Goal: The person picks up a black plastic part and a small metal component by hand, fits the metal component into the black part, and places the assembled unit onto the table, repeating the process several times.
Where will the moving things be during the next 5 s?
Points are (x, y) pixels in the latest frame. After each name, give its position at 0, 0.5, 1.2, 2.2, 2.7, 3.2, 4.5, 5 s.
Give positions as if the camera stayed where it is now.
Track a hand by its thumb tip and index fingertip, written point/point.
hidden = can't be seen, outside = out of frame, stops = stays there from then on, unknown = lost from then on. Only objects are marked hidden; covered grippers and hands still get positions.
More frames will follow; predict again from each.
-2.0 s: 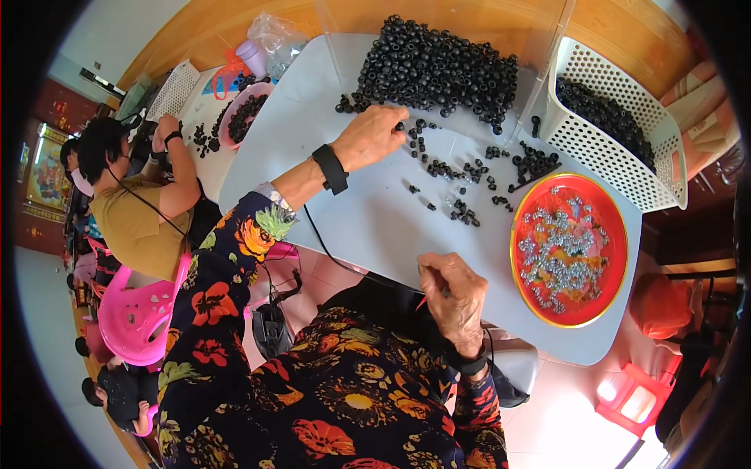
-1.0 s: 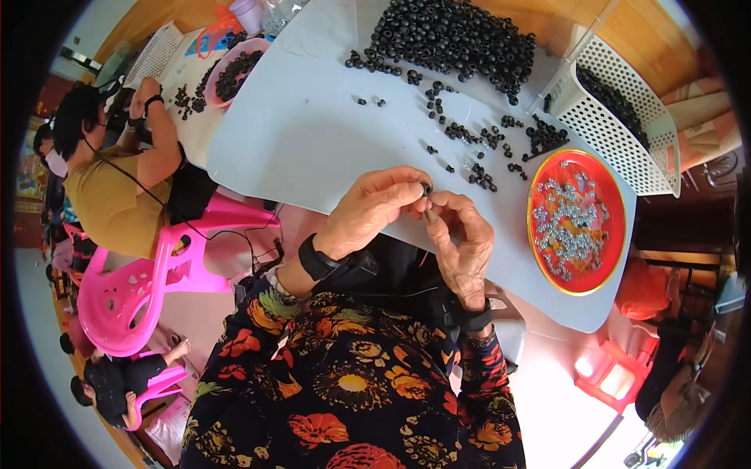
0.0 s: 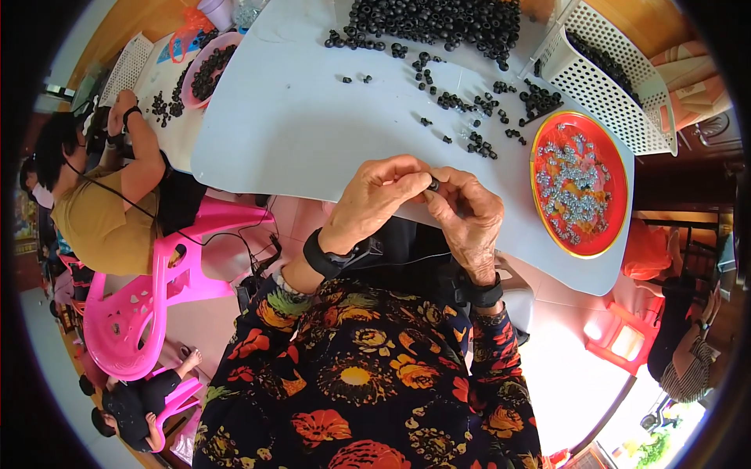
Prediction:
round black plastic cap: (433, 184) (429, 182) (409, 153) (408, 157) (415, 162) (422, 163) (424, 171) (413, 164)
left hand: (424, 177)/(432, 178) (420, 172)/(433, 178) (408, 158)/(412, 154) (401, 154)/(410, 154) (406, 161)/(419, 161) (407, 159)/(422, 159) (416, 168)/(427, 168) (406, 162)/(418, 161)
right hand: (425, 198)/(432, 176) (428, 198)/(431, 175) (476, 141)/(473, 127) (430, 160)/(431, 151) (424, 167)/(424, 158) (434, 155)/(431, 152) (433, 180)/(431, 164) (429, 184)/(428, 172)

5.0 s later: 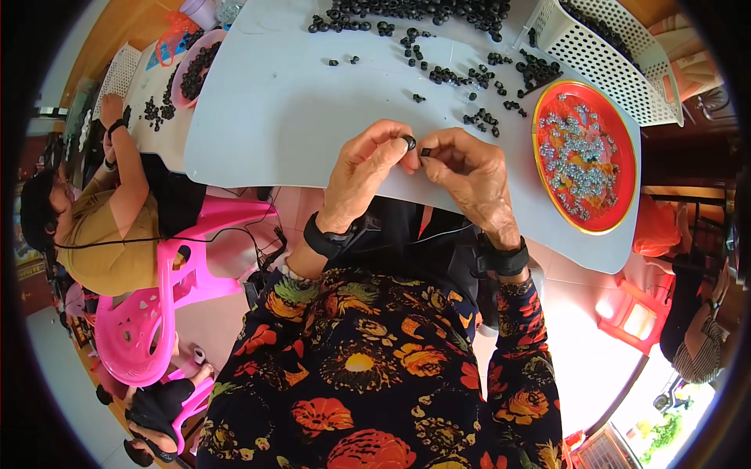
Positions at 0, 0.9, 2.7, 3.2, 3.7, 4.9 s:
round black plastic cap: (408, 143) (421, 153) (428, 166) (425, 154) (425, 155) hidden
small black plastic insert: (426, 152) (430, 160) (433, 170) (429, 158) hidden hidden
left hand: (400, 141)/(414, 140) (417, 155)/(422, 150) (422, 166)/(431, 164) (418, 151)/(431, 159) (420, 148)/(434, 159) (413, 151)/(426, 152)
right hand: (428, 164)/(426, 151) (426, 169)/(435, 159) (430, 178)/(430, 164) (432, 169)/(428, 151) (429, 162)/(428, 156) (480, 87)/(475, 77)

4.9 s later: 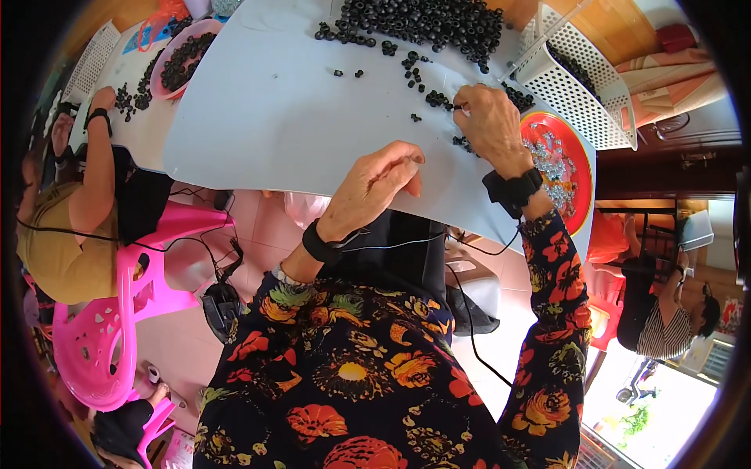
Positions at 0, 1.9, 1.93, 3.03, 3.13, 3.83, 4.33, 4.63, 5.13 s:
round black plastic cap: hidden hidden hidden hidden hidden (417, 62) (424, 140) (425, 159) (413, 153)
small black plastic insert: hidden (418, 166) (417, 165) (412, 157) (415, 156) (415, 163) (407, 139) (410, 144) (415, 153)
left hand: (413, 164)/(420, 166) (414, 165)/(411, 162) (413, 165)/(411, 163) (403, 158)/(402, 155) (408, 158)/(405, 156) (414, 171)/(417, 170) (403, 139)/(406, 130) (415, 152)/(413, 149) (407, 146)/(414, 148)
right hand: (465, 111)/(461, 101) (419, 177)/(419, 165) (419, 177)/(420, 165) (430, 174)/(426, 166) (435, 158)/(432, 150) (427, 61)/(414, 53) (432, 153)/(428, 130) (431, 171)/(428, 148) (416, 168)/(420, 147)

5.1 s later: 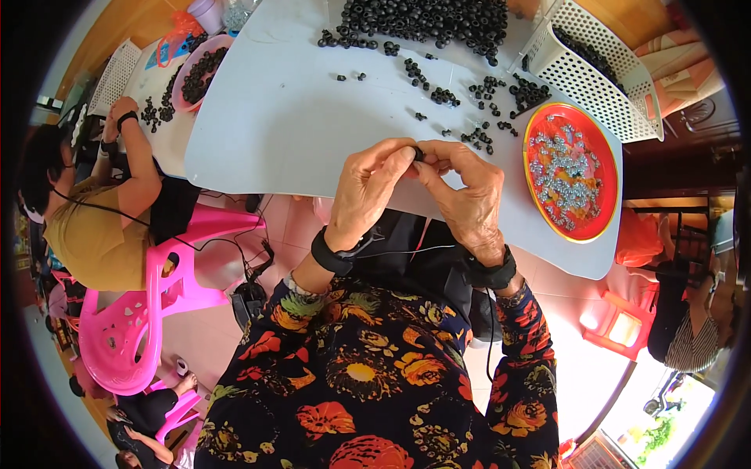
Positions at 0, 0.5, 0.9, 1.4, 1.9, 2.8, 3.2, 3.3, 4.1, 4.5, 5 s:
round black plastic cap: (417, 154) (416, 157) (395, 144) (402, 147) (406, 148) (401, 148) (411, 159) (413, 162) (420, 169) (406, 158) (412, 159)
small black plastic insert: (416, 153) (422, 162) (427, 159) (432, 156) stops
small silver metal component: hidden hidden hidden hidden hidden (428, 143) (416, 165) (417, 166) hidden hidden hidden
left hand: (407, 147)/(419, 149) (408, 159)/(414, 152) (391, 143)/(396, 141) (399, 151)/(400, 148) (402, 152)/(404, 149) (394, 148)/(400, 146) (405, 159)/(413, 158) (407, 162)/(411, 161) (414, 167)/(426, 169) (395, 154)/(410, 158) (401, 157)/(415, 159)
right hand: (422, 169)/(424, 148) (422, 171)/(426, 161) (432, 165)/(435, 158) (465, 113)/(463, 101) (464, 113)/(464, 98) (435, 149)/(433, 136) (418, 173)/(424, 159) (420, 175)/(425, 161) (429, 172)/(424, 168) (467, 162)/(466, 148) (437, 171)/(440, 160)

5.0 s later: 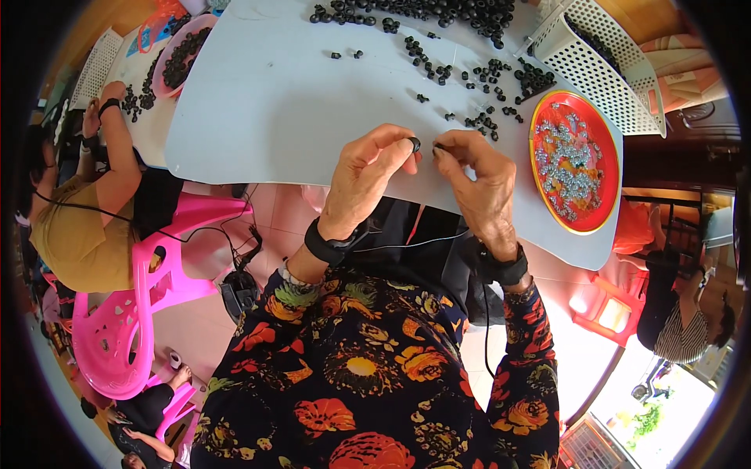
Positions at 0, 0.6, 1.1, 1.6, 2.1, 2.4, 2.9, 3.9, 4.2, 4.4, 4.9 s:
round black plastic cap: (414, 144) (420, 149) (424, 156) (427, 167) (431, 160) (431, 152) hidden hidden hidden hidden hidden
small black plastic insert: (438, 147) (435, 154) (433, 163) (434, 170) hidden hidden hidden hidden hidden hidden hidden
small black plastic insert: hidden hidden hidden hidden hidden hidden hidden hidden (436, 169) (436, 169) (422, 155)
left hand: (403, 142)/(416, 144) (417, 147)/(417, 149) (420, 153)/(420, 155) (422, 157)/(429, 167) (426, 152)/(435, 170) (424, 137)/(426, 165) (420, 137)/(430, 152) (419, 149)/(427, 152) (421, 152)/(429, 155) (402, 135)/(419, 141) (395, 133)/(409, 131)
right hand: (439, 157)/(443, 146) (438, 164)/(439, 151) (431, 174)/(435, 161) (425, 179)/(426, 156) (426, 169)/(432, 156) (422, 174)/(431, 146) (601, 58)/(598, 49) (491, 113)/(483, 99) (486, 112)/(482, 99) (466, 139)/(467, 111) (425, 170)/(430, 158)

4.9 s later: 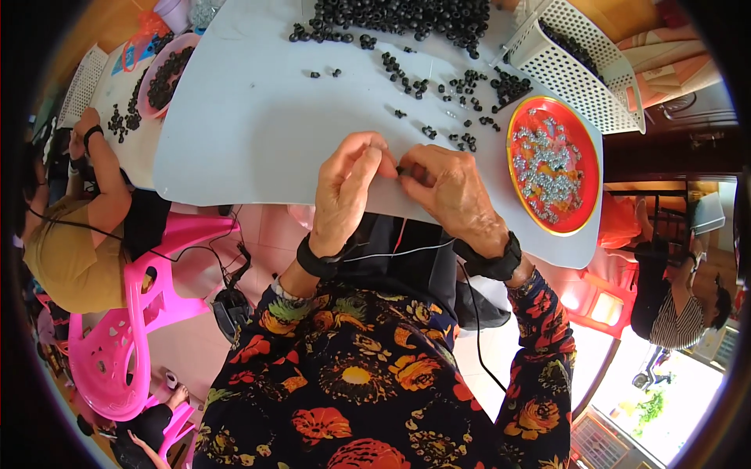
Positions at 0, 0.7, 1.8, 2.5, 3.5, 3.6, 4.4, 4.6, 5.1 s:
round black plastic cap: hidden (428, 44) (404, 154) (406, 166) (394, 149) (395, 150) (402, 161) stops
small silver metal component: hidden hidden hidden hidden (416, 149) (412, 152) (408, 162) (409, 162) (407, 154)
left hand: (375, 150)/(388, 147) (400, 177)/(408, 171) (393, 152)/(406, 154) (400, 162)/(410, 160) (383, 151)/(399, 147) (383, 151)/(400, 146) (394, 160)/(405, 156) stops
right hand: (406, 184)/(410, 172) (428, 48)/(427, 35) (408, 170)/(408, 146) (408, 178)/(405, 159) (422, 153)/(424, 142) (417, 158)/(418, 147) (411, 170)/(413, 158) (414, 169)/(414, 160) (412, 156)/(412, 153)

